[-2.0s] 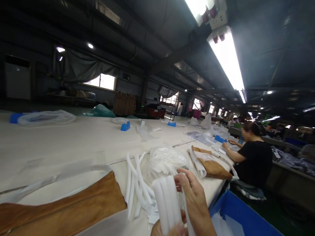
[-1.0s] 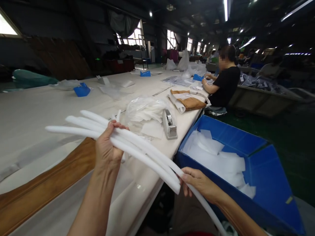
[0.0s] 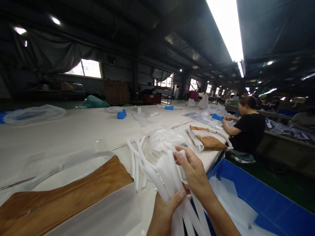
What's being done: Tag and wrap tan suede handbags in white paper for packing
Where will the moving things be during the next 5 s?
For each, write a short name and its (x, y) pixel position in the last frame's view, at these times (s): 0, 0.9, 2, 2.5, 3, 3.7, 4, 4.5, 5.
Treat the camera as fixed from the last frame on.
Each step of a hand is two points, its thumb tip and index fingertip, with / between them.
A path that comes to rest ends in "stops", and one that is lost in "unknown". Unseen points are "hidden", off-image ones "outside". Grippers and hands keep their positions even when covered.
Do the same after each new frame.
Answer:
bunch of white foam tubes: (175, 197) (150, 179) (138, 151) (141, 159) stops
bunch of white foam tubes: hidden hidden hidden hidden hidden (197, 200) (179, 193) (164, 182) (159, 172)
long white foam tubing: (199, 210) outside hidden hidden (234, 193) (207, 222) (186, 206) outside outside
left hand: (185, 190)/(184, 186) (151, 168)/(151, 160) (130, 123)/(133, 124) unknown
right hand: (178, 152)/(175, 149) (192, 231)/outside unknown

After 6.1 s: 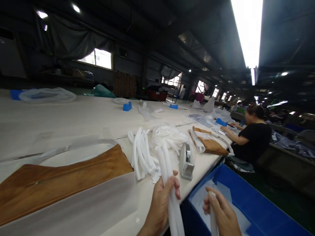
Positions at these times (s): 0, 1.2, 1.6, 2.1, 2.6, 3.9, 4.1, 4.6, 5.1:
bunch of white foam tubes: (171, 193) (160, 170) (160, 172) (175, 206) (176, 209) (143, 171) (175, 206) (178, 220) (156, 175)
long white foam tubing: (214, 216) outside outside (213, 230) outside outside outside outside outside
left hand: (173, 174)/(174, 172) (163, 154)/(161, 152) (166, 160)/(164, 158) (184, 189)/(184, 185) (186, 196)/(182, 184) (148, 159)/(143, 155) (187, 191)/(183, 186) (192, 207)/(187, 189) (161, 161)/(158, 158)
right hand: (208, 186)/(203, 183) outside outside (205, 183)/(200, 180) (173, 154)/(171, 149) outside (207, 179)/(201, 182) (177, 151)/(173, 156) (182, 228)/(175, 225)

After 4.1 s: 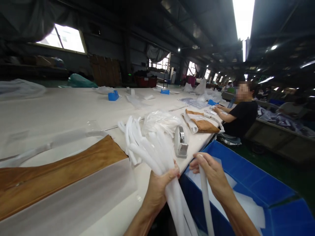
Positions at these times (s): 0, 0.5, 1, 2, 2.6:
bunch of white foam tubes: (170, 182) (173, 193) (149, 159) (160, 172) (174, 185)
long white foam tubing: (206, 200) (197, 214) outside (241, 212) (202, 220)
left hand: (180, 168)/(176, 164) (185, 180)/(181, 166) (153, 145)/(149, 142) (161, 153)/(158, 152) (184, 173)/(178, 158)
right hand: (199, 155)/(194, 158) (167, 133)/(164, 139) (178, 198)/(173, 197) (234, 189)/(231, 185) (170, 130)/(169, 126)

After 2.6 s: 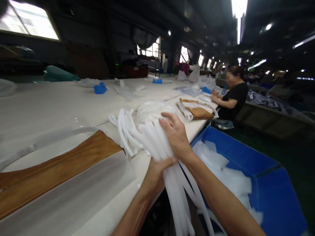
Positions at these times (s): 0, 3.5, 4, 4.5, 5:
bunch of white foam tubes: (170, 170) (130, 131) stops
long white foam tubing: (198, 195) outside hidden hidden hidden
short white foam tube: hidden hidden (134, 211) (93, 224) (66, 215)

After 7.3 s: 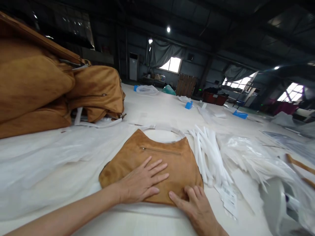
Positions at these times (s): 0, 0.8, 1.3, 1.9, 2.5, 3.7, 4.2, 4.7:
white wrapping paper strip: hidden (161, 125) (160, 134) (158, 151) (162, 171) (163, 170) (160, 177) (160, 171)
left hand: (158, 190)/(170, 175) (155, 196)/(170, 182) (156, 192)/(170, 183) (157, 189)/(161, 180) (156, 187)/(160, 183) (161, 200)/(164, 179) (158, 197)/(158, 187) (157, 179)/(151, 185)
right hand: (186, 200)/(170, 193) (174, 139)/(172, 137) unknown

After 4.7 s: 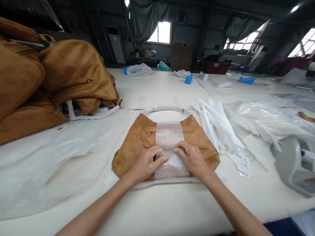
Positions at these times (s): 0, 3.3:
white wrapping paper strip: (170, 149) (175, 143)
left hand: (169, 158)/(163, 163) (174, 173)/(180, 156)
right hand: (176, 149)/(178, 154) (308, 201)/(302, 207)

